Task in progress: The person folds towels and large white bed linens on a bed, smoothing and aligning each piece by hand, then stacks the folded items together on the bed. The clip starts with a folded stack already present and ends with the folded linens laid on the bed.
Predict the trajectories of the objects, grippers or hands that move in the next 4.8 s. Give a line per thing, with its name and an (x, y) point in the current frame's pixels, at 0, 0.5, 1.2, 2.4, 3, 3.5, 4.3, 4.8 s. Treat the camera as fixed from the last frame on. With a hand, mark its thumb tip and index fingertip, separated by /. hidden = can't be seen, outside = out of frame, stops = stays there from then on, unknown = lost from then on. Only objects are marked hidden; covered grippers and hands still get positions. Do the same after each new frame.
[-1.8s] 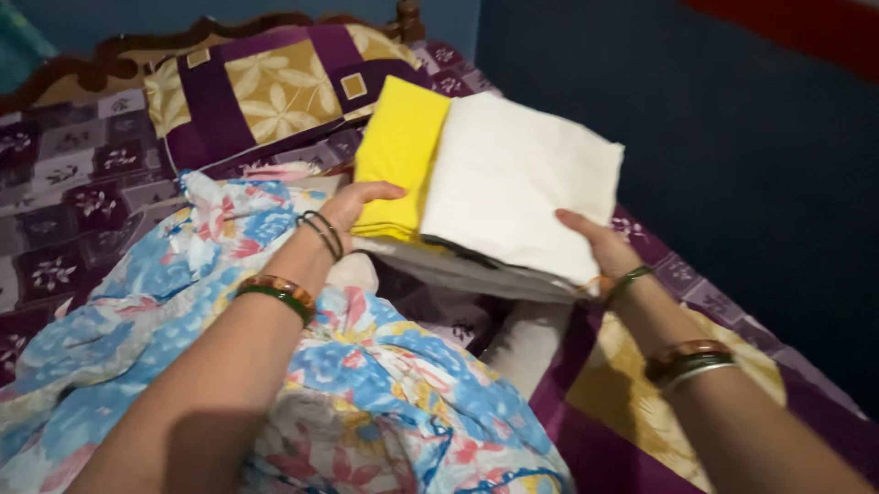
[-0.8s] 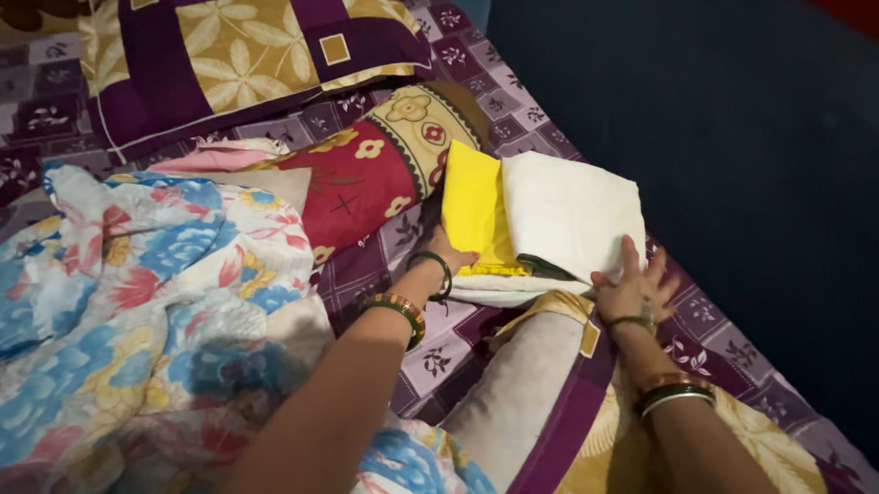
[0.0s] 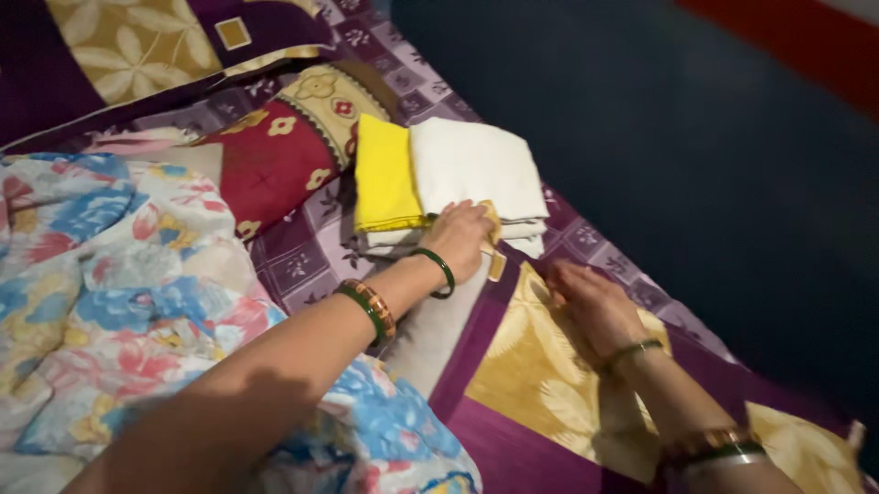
left hand: (477, 243)/(494, 232) (642, 408)/(677, 393) outside unknown
right hand: (570, 272)/(557, 266) outside unknown

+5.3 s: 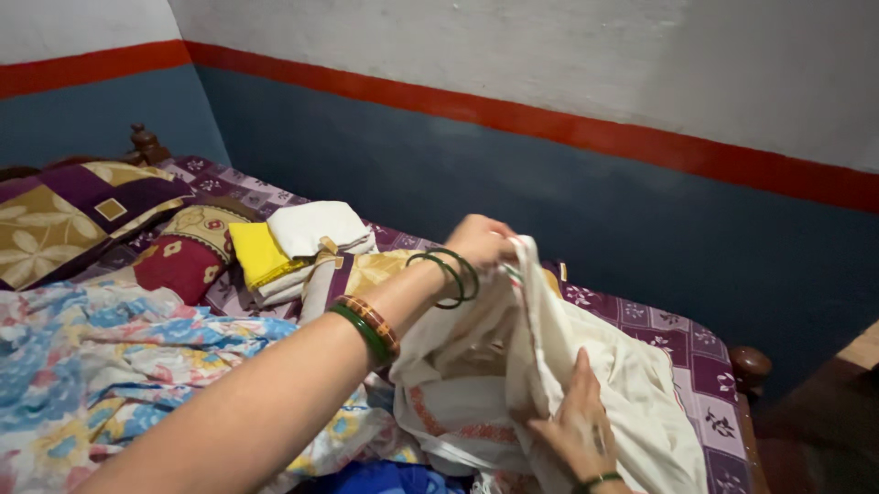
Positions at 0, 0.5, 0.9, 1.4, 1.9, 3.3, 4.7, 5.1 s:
cream cloth with red and green border: (563, 364) (580, 325) (663, 255) (691, 158) (528, 336) (529, 363) (525, 371) (526, 370)
left hand: (522, 250)/(518, 251) (609, 220)/(612, 219) (606, 138)/(616, 133) (627, 42)/(640, 33) (466, 211)/(462, 211) (521, 413)/(516, 378) (516, 449)/(509, 450) (517, 449)/(492, 444)
right hand: (515, 409)/(582, 348) (497, 343)/(502, 321) (705, 152)/(725, 154) outside (630, 290)/(625, 278) (573, 449)/(590, 436) outside/(520, 460) (541, 484)/(521, 459)

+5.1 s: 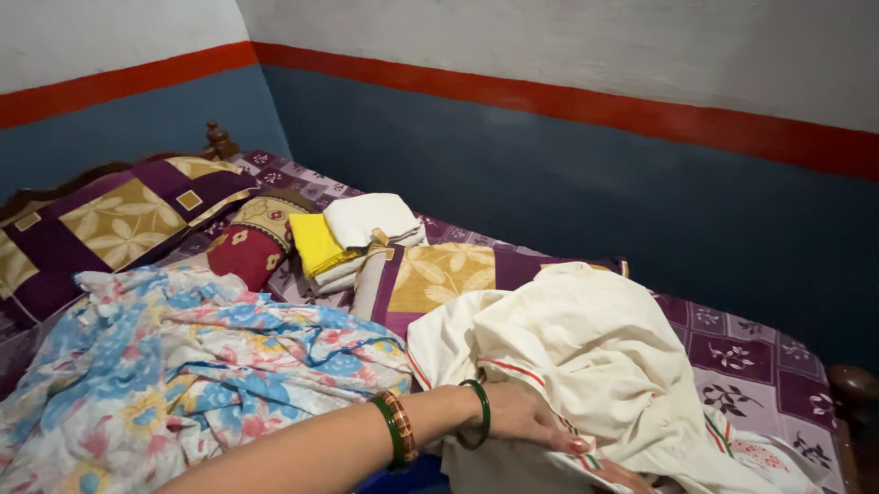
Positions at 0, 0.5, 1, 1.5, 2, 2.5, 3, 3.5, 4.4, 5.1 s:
cream cloth with red and green border: (577, 370) (578, 369) (577, 374) (577, 358) (566, 365) (574, 376) (584, 362) (576, 359) (570, 364) (607, 371)
left hand: (567, 453)/(541, 445) (565, 465)/(573, 459) (542, 415)/(532, 416) (436, 266)/(396, 249) (365, 258)/(330, 253) (622, 383)/(641, 354) (618, 451)/(617, 432) (611, 466)/(589, 418) (590, 465)/(569, 438) (527, 342)/(519, 341)
right hand: (591, 487)/(570, 460) (611, 461)/(615, 426) (626, 463)/(632, 440) (822, 380)/(833, 365) (867, 382)/(875, 373) (872, 376)/(868, 362) (872, 357)/(861, 345) (863, 339)/(854, 330) outside/(874, 343) outside/(878, 344)

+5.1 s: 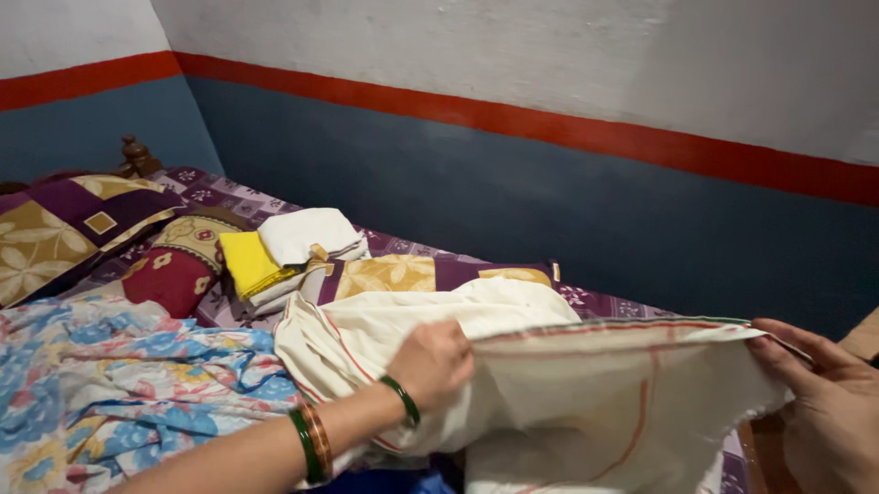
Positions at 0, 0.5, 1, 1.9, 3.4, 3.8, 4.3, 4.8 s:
cream cloth with red and green border: (543, 377) (559, 373) (552, 384) (554, 389) (510, 378) (530, 378) stops
left hand: (468, 356)/(460, 355) (453, 256)/(452, 277) (522, 338)/(507, 334) (449, 375)/(460, 368) (551, 384)/(546, 381) (447, 329)/(459, 312) (487, 328)/(499, 359) (513, 358)/(512, 365)
right hand: (765, 343)/(760, 333) (775, 345)/(766, 335) (777, 344)/(775, 325) (696, 350)/(689, 357) (570, 400)/(573, 362) (618, 377)/(618, 378) (595, 408)/(591, 395) (592, 407)/(589, 394)

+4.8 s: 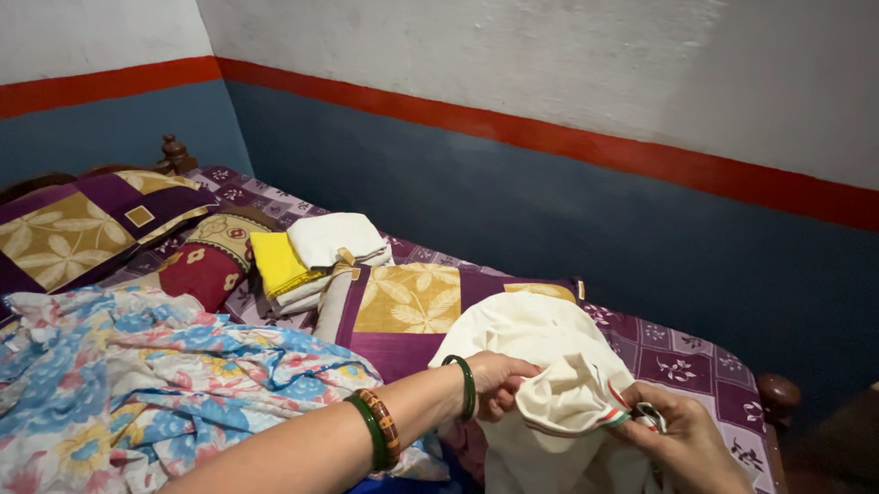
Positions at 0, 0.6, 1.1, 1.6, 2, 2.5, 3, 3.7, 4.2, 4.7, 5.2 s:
cream cloth with red and green border: (549, 391) (546, 394) (545, 403) (606, 396) (595, 346) (532, 390) (534, 389) (562, 403) (627, 379) (657, 318) (761, 207)
left hand: (537, 369)/(536, 376) (469, 315)/(467, 314) (476, 323)/(494, 331) (559, 330)/(539, 323) (534, 259)/(517, 269) (545, 403)/(535, 413) (550, 404)/(559, 427) (528, 401)/(550, 365) (524, 279)/(522, 274) (531, 214)/(527, 202) (574, 68)/(582, 71)
right hand: (617, 425)/(613, 411) (591, 419)/(602, 417) (627, 410)/(625, 409) (713, 362)/(711, 359) (648, 242)/(659, 239) (589, 375)/(595, 369) (553, 421)/(557, 396) (606, 468)/(586, 412) (753, 370)/(737, 346) (858, 247)/(840, 212) outside

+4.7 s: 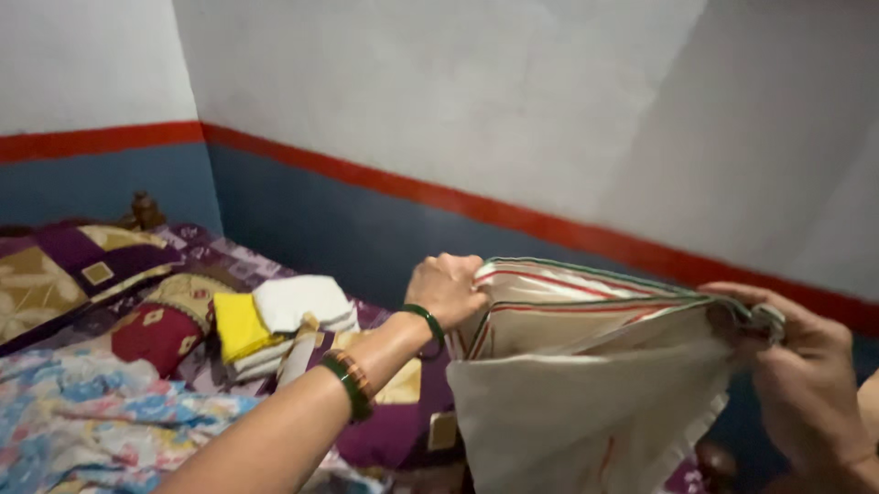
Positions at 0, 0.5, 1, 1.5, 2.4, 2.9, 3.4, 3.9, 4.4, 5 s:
cream cloth with red and green border: (584, 384) (648, 292) (674, 285) (592, 172) (540, 169) (507, 266) (466, 383) (443, 394) (457, 397) (475, 330)
left hand: (479, 289)/(476, 278) (511, 174)/(518, 176) (462, 188)/(466, 187) outside outside (306, 148)/(336, 151) (349, 350)/(357, 362) (387, 343)/(353, 335) (383, 424)/(378, 433) (391, 288)/(394, 291)
right hand: (724, 325)/(709, 297) (860, 106)/(851, 77) outside outside (790, 0)/outside (750, 209)/(725, 222) (601, 374)/(601, 388) (520, 373)/(548, 355) (542, 478)/(545, 485) (547, 328)/(530, 333)

